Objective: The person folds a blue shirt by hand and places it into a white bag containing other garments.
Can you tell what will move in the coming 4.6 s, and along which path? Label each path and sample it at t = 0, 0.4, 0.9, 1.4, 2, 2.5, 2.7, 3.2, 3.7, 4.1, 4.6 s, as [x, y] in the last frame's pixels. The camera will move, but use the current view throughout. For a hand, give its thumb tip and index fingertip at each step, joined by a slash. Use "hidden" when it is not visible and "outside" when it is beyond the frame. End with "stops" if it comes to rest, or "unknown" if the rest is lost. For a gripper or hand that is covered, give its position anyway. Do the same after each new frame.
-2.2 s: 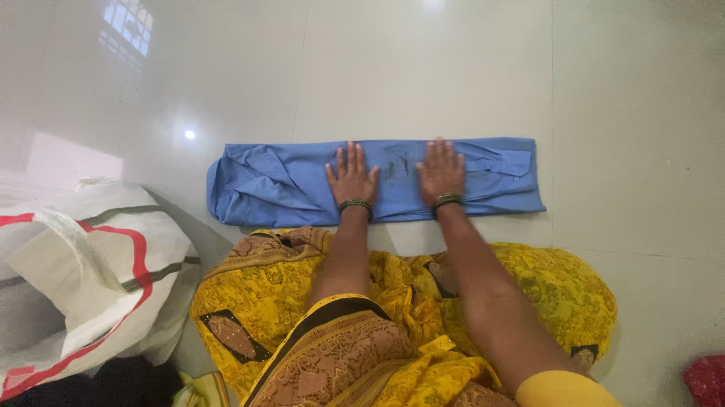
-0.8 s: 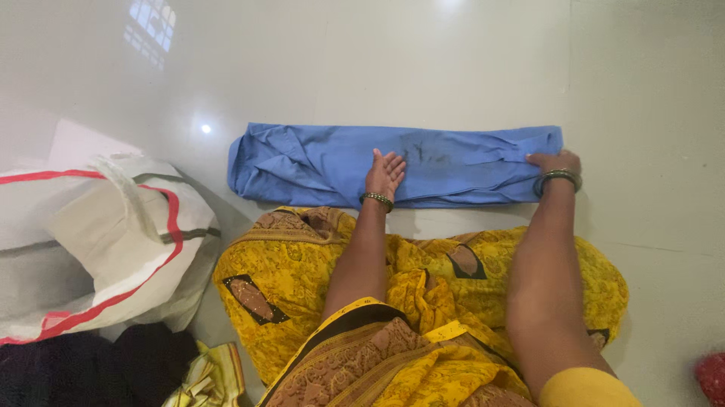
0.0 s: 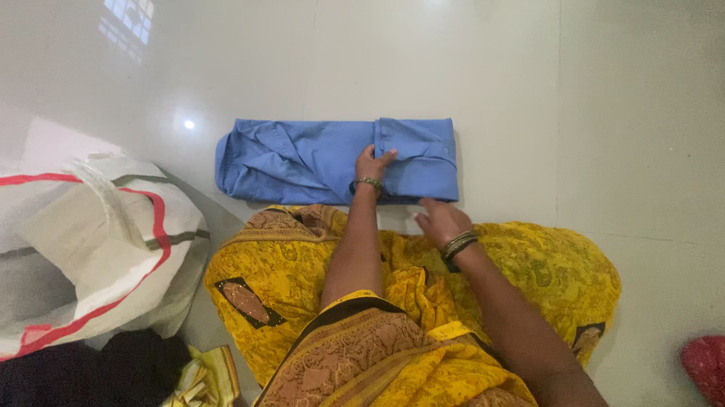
left hand: [396, 151]/[387, 148] [372, 151]/[364, 136] [387, 155]/[376, 154] [386, 151]/[369, 153] [413, 165]/[414, 161] [433, 202]/[433, 201] [433, 201]/[433, 200] [415, 180]/[415, 182] [377, 160]/[376, 156] [373, 141]/[367, 140] [366, 133]/[360, 136]
right hand: [417, 212]/[423, 201] [421, 190]/[417, 180] [417, 199]/[414, 183] [418, 202]/[414, 182] [460, 156]/[457, 146] [452, 142]/[453, 142] [454, 136]/[455, 135] [441, 142]/[436, 129] [411, 180]/[404, 180] [410, 184]/[402, 172] [407, 183]/[401, 174]

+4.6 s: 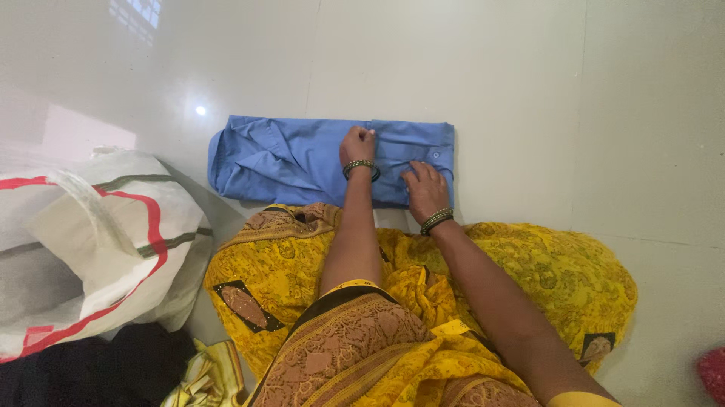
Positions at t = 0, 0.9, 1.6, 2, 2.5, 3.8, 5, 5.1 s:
blue collared shirt: [332, 162] [330, 163] [332, 161] [333, 163] [331, 160] [360, 155] [347, 156] [344, 154]
left hand: [371, 131]/[364, 135] [382, 128]/[373, 121] [422, 173]/[403, 145] [416, 177]/[402, 147] [424, 175]/[405, 145] [423, 149]/[410, 136] [366, 152]/[366, 142] [377, 161]/[378, 156]
right hand: [412, 185]/[405, 175] [410, 189]/[406, 175] [435, 143]/[436, 127] [404, 150]/[406, 130] [448, 126]/[449, 124] [487, 162]/[490, 155] [473, 170]/[463, 166] [459, 176]/[455, 173]

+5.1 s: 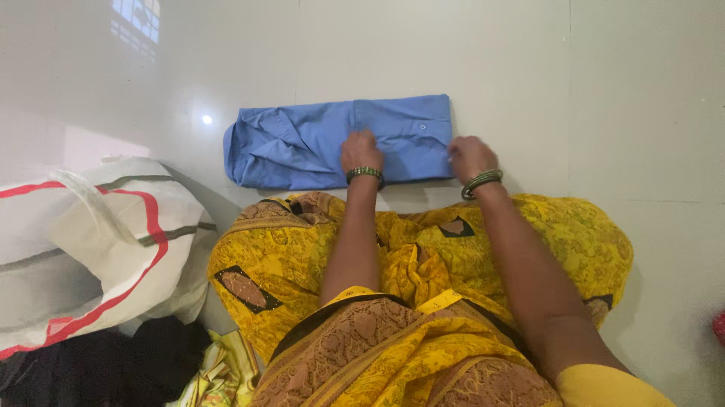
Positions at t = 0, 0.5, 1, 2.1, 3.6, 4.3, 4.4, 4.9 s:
blue collared shirt: [338, 145] [340, 146] [345, 132] [339, 141] [301, 139] stops
left hand: [371, 149]/[371, 143] [427, 174]/[430, 170] [448, 188]/[447, 186] [448, 189]/[449, 187] [397, 144]/[379, 118] [408, 146]/[408, 119] [402, 145]/[401, 121] [314, 102]/[297, 83]
right hand: [453, 156]/[449, 154] [452, 129]/[449, 126] [434, 110]/[437, 104] [446, 129]/[448, 125] [431, 106]/[434, 91] [401, 126]/[403, 118] [398, 131]/[402, 117] [417, 133]/[428, 112]

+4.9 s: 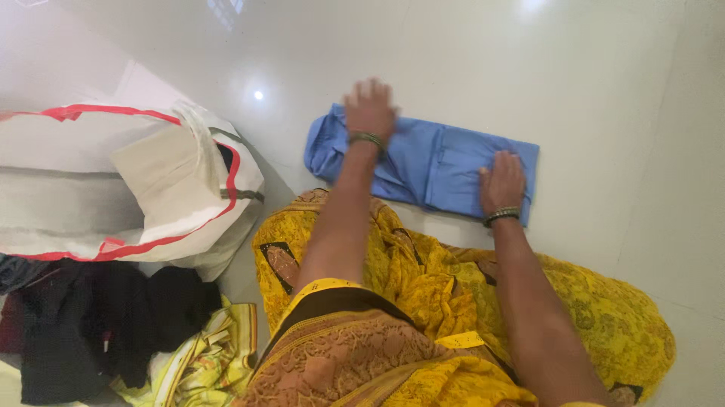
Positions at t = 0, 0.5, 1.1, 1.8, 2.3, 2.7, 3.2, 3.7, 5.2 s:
blue collared shirt: [421, 163] [423, 162] [512, 176] [525, 182] [513, 182] [514, 196] [520, 202] [517, 193] [533, 175]
left hand: [396, 111]/[385, 88] [334, 121]/[310, 135] [483, 115]/[459, 115] [447, 182]/[446, 149] [439, 182]/[424, 173] [433, 189]/[427, 180] [445, 186]/[431, 179] [464, 163]/[464, 145] [517, 144]/[517, 145]
right hand: [483, 169]/[500, 152] [430, 189]/[441, 164] [564, 194]/[565, 187] [468, 222]/[475, 215] [508, 196]/[521, 190] [519, 212]/[542, 194] [614, 147]/[648, 118] [508, 180]/[499, 165] [523, 167]/[519, 171]

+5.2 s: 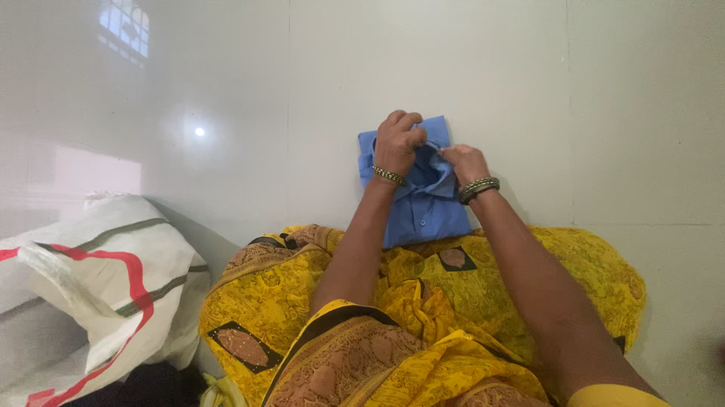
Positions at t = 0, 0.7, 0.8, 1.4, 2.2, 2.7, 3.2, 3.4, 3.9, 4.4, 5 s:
blue collared shirt: [415, 184] [413, 183] [413, 183] [414, 185] [404, 176] [403, 174] [406, 171] stops
left hand: [419, 135]/[418, 136] [433, 147]/[430, 148] [432, 147]/[430, 148] [393, 152]/[376, 146] [352, 152]/[349, 151] [366, 178]/[365, 173] [426, 173]/[413, 168] [411, 165]/[405, 164] [407, 167]/[402, 168] [416, 164]/[403, 160] [402, 155]/[395, 153]
right hand: [441, 149]/[440, 152] [445, 143]/[451, 131] [445, 142]/[447, 133] [427, 158]/[447, 144] [455, 149]/[452, 140] [443, 159]/[438, 148] [443, 162]/[448, 154] [447, 158]/[440, 154] [445, 156]/[440, 152] [425, 160]/[420, 153] [458, 146]/[456, 142]

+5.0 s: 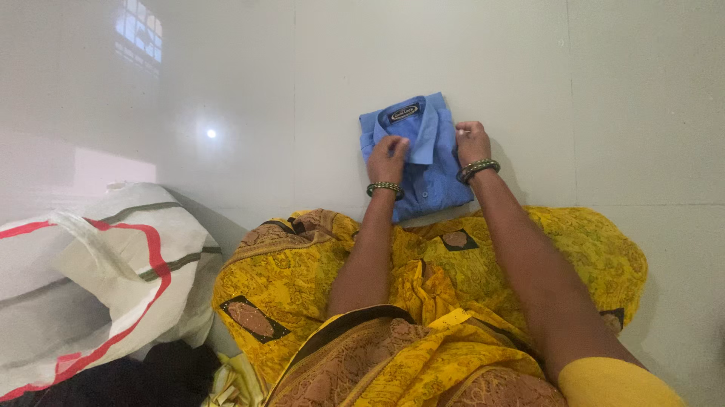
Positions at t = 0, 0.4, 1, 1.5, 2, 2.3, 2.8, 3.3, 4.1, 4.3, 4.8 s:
blue collared shirt: [413, 157] [414, 157] [411, 154] [408, 151] [406, 147] [405, 148] [406, 149] [410, 154] [407, 149] stops
left hand: [406, 142]/[398, 140] [373, 148]/[363, 154] [380, 156]/[363, 165] [379, 167]/[356, 169] [427, 205]/[430, 187] [425, 201]/[428, 188] [430, 202]/[434, 190] [460, 224]/[472, 206] [386, 180]/[390, 167] [367, 168]/[371, 156] [367, 143]/[348, 137]
right hand: [460, 132]/[459, 129] [450, 132]/[454, 127] [459, 141]/[459, 131] [458, 148]/[464, 133] [454, 148]/[467, 129] [469, 142]/[477, 125] [473, 129]/[488, 114] [450, 121]/[460, 100] [449, 145]/[451, 132] [452, 144]/[449, 131] [448, 123]/[450, 99]

